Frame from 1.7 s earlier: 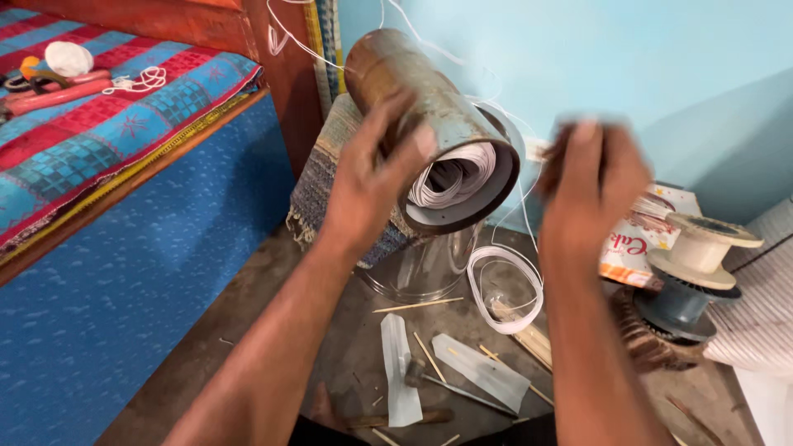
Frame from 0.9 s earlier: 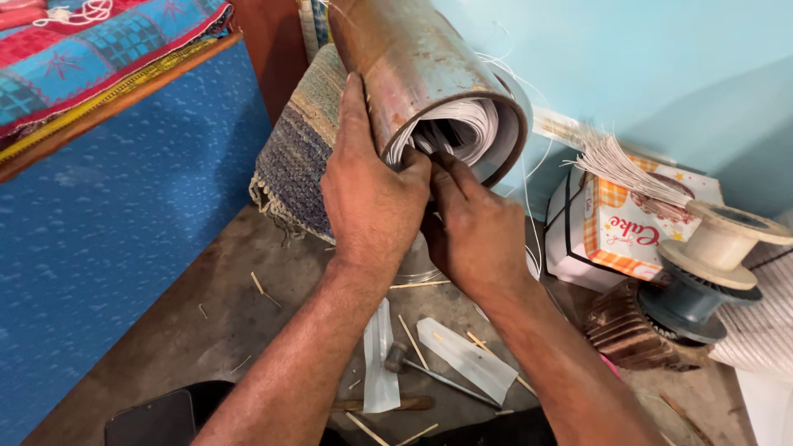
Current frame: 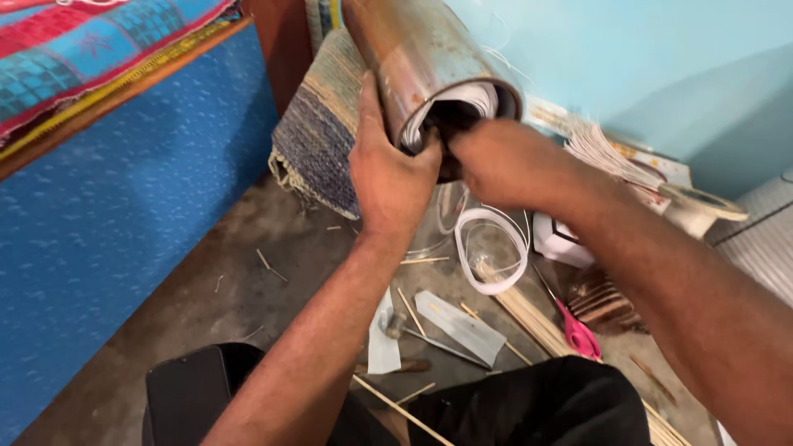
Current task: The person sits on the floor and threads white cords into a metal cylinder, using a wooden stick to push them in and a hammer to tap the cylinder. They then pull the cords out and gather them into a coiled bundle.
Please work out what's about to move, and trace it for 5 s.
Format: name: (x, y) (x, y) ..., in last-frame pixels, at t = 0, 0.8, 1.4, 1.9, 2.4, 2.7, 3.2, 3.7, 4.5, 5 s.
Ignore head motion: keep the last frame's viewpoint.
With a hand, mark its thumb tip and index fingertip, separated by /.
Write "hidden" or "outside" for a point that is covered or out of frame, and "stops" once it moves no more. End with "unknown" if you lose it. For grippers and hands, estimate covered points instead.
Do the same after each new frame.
rusty metal cylinder with white cord windings: (431, 68) (439, 73) (443, 87) (438, 75) (436, 80) stops
short wooden stick: (411, 312) (408, 308) (472, 282) (520, 265) (485, 165) hidden hidden hidden hidden hidden
left hand: (429, 133)/(361, 67) (431, 131)/(372, 61) (436, 142)/(372, 66) (437, 145)/(379, 66) (436, 157)/(377, 78) (432, 161)/(378, 80) (439, 154)/(379, 82) (438, 154)/(377, 81) (443, 152)/(381, 75) (440, 162)/(378, 81)
right hand: (474, 178)/(470, 171) (414, 316)/(416, 312) (476, 280)/(469, 271) (522, 267)/(517, 258) (491, 184)/(484, 162) (468, 163)/(476, 170) (464, 164)/(467, 164) (464, 163)/(470, 161) (461, 149)/(460, 142) (473, 161)/(477, 166)

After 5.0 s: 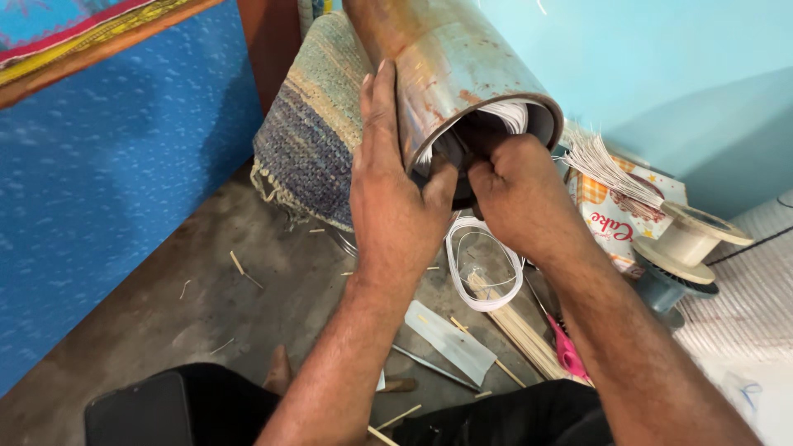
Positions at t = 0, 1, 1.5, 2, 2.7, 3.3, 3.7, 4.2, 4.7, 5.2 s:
rusty metal cylinder with white cord windings: (454, 81) (457, 84) (457, 80) (457, 82) (459, 82) (452, 73) (455, 84) (456, 90) (475, 113) (452, 70)
short wooden stick: hidden hidden hidden hidden hidden hidden hidden hidden (456, 161) (463, 177)
small metal-handled hammer: (426, 364) (426, 364) (426, 364) (426, 364) (426, 364) (426, 364) (426, 364) (426, 364) (426, 364) (399, 346)
left hand: (445, 170)/(381, 70) (443, 166)/(380, 71) (445, 166)/(378, 68) (443, 163)/(379, 68) (433, 158)/(382, 66) (429, 156)/(377, 62) (431, 161)/(379, 65) (415, 165)/(376, 76) (442, 169)/(412, 109) (460, 185)/(465, 160)
right hand: (481, 170)/(483, 176) (474, 183)/(489, 195) (474, 186)/(488, 197) (476, 172)/(481, 176) (460, 174)/(463, 161) (473, 194)/(473, 185) (464, 203)/(469, 209) (444, 191)/(449, 193) (489, 196)/(487, 191) (411, 357)/(407, 343)

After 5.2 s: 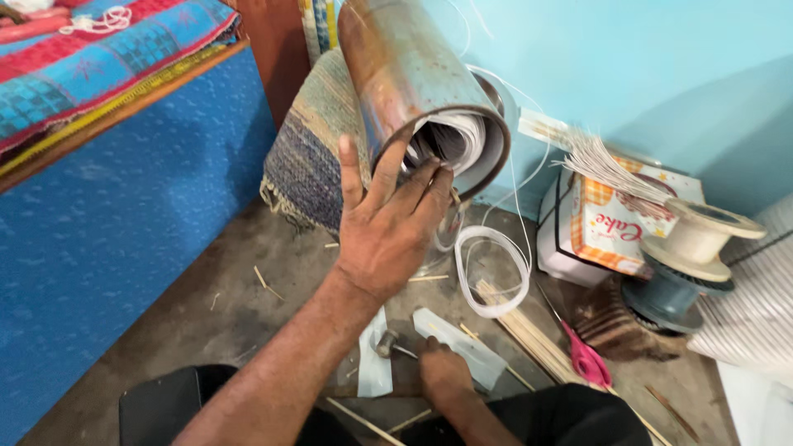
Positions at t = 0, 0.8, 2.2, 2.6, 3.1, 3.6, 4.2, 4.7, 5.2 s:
short wooden stick: (446, 186) (444, 196) (439, 175) (434, 157) (437, 159) (499, 315) (483, 355) (474, 387) (498, 364)
small metal-handled hammer: (415, 356) (487, 277) (437, 364) (447, 371) stops
left hand: (441, 193)/(442, 170) (443, 189)/(439, 172) (416, 162)/(357, 113) (409, 160)/(357, 115) (407, 162)/(358, 115) (398, 174)/(329, 138) (482, 337)/(485, 326) (422, 310)/(446, 331) (428, 337)/(425, 350)
right hand: (427, 367)/(423, 353) (476, 256)/(478, 242) (441, 328)/(446, 334) (430, 164)/(433, 198) (440, 164)/(444, 204) (521, 376)/(488, 400) (473, 374)/(475, 355) (495, 362)/(488, 345) (502, 400)/(487, 350)

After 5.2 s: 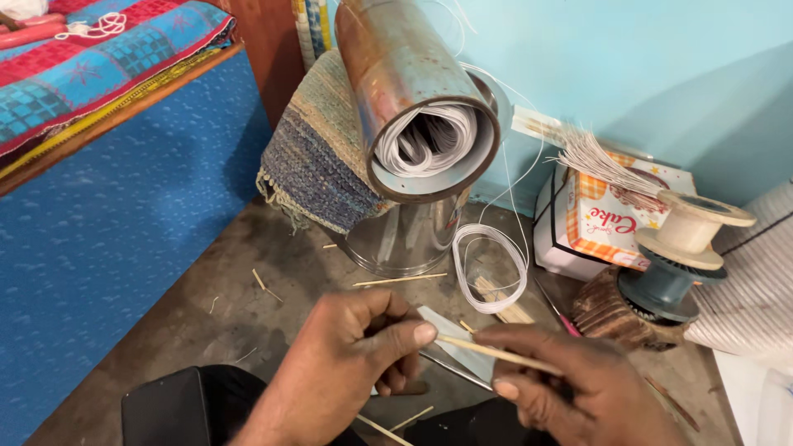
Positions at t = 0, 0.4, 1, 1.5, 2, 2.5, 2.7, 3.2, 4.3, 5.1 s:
rusty metal cylinder with white cord windings: (416, 93) (416, 93) (422, 100) (423, 101) (423, 102) (422, 101) (415, 96) (435, 104) (427, 104) (429, 97)
short wooden stick: (498, 354) (459, 216) hidden hidden hidden hidden hidden hidden hidden hidden
left hand: (428, 327)/(425, 341) (390, 185)/(356, 161) (418, 172)/(348, 101) (420, 177)/(349, 103) (422, 174)/(351, 102) (425, 171)/(352, 103) (419, 170)/(351, 93) (499, 57)/(489, 57) (489, 61)/(481, 61) (480, 65)/(483, 57)
right hand: (503, 390)/(486, 342) (485, 259)/(470, 211) (453, 174)/(467, 189) (453, 172)/(461, 182) (441, 176)/(454, 189) (445, 184)/(469, 198) (437, 179)/(459, 186) (436, 188)/(440, 175) (434, 180)/(434, 174) (441, 180)/(440, 167)

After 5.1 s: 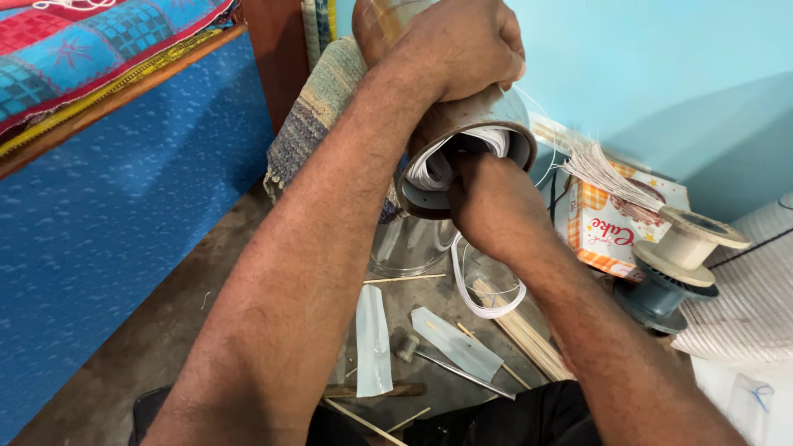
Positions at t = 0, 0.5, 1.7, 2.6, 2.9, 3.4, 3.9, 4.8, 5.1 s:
rusty metal cylinder with white cord windings: (449, 102) (448, 104) (447, 103) (447, 97) (444, 94) (443, 95) (440, 99) (429, 97) (461, 105)
left hand: (507, 73)/(510, 65) (506, 73)/(514, 69) (508, 69)/(505, 61) (506, 67)/(505, 68) (506, 68)/(505, 70) (506, 62)/(507, 64) (498, 61)/(496, 54) (348, 56)/(364, 53) (345, 142)/(335, 156)
right hand: (456, 188)/(454, 174) (457, 196)/(462, 192) (448, 220)/(441, 160) (446, 170)/(443, 151) (431, 144)/(431, 131) (469, 159)/(485, 179) (488, 240)/(501, 250) (452, 161)/(486, 78) (496, 218)/(500, 194)

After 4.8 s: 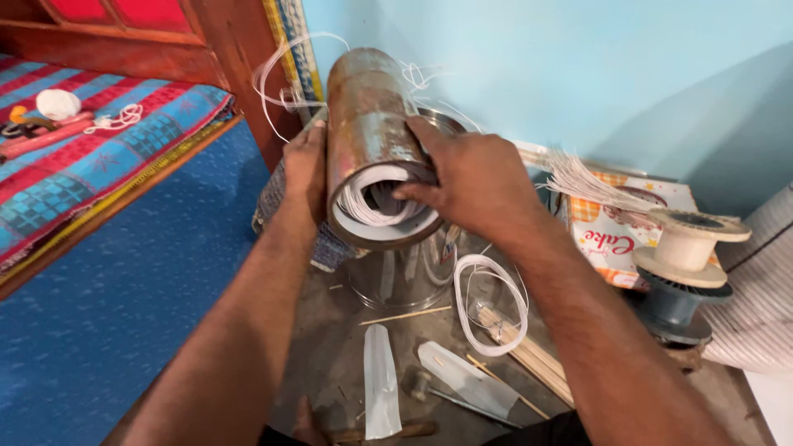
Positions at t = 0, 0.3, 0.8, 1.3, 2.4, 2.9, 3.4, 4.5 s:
rusty metal cylinder with white cord windings: (380, 146) (386, 150) (380, 141) (385, 137) (375, 140) (400, 137) (394, 135) (401, 147)
left hand: (321, 124)/(336, 119) (305, 195)/(299, 208) (353, 232)/(350, 219) (375, 225)/(373, 225) (390, 160)/(395, 121) (465, 119)/(444, 123) (458, 121)/(436, 121) (443, 109)/(426, 112)
right hand: (403, 197)/(417, 123) (442, 242)/(440, 220) (393, 223)/(400, 217) (403, 203)/(406, 204) (431, 198)/(444, 142) (437, 214)/(434, 199) (431, 206)/(426, 192) (392, 204)/(386, 193)

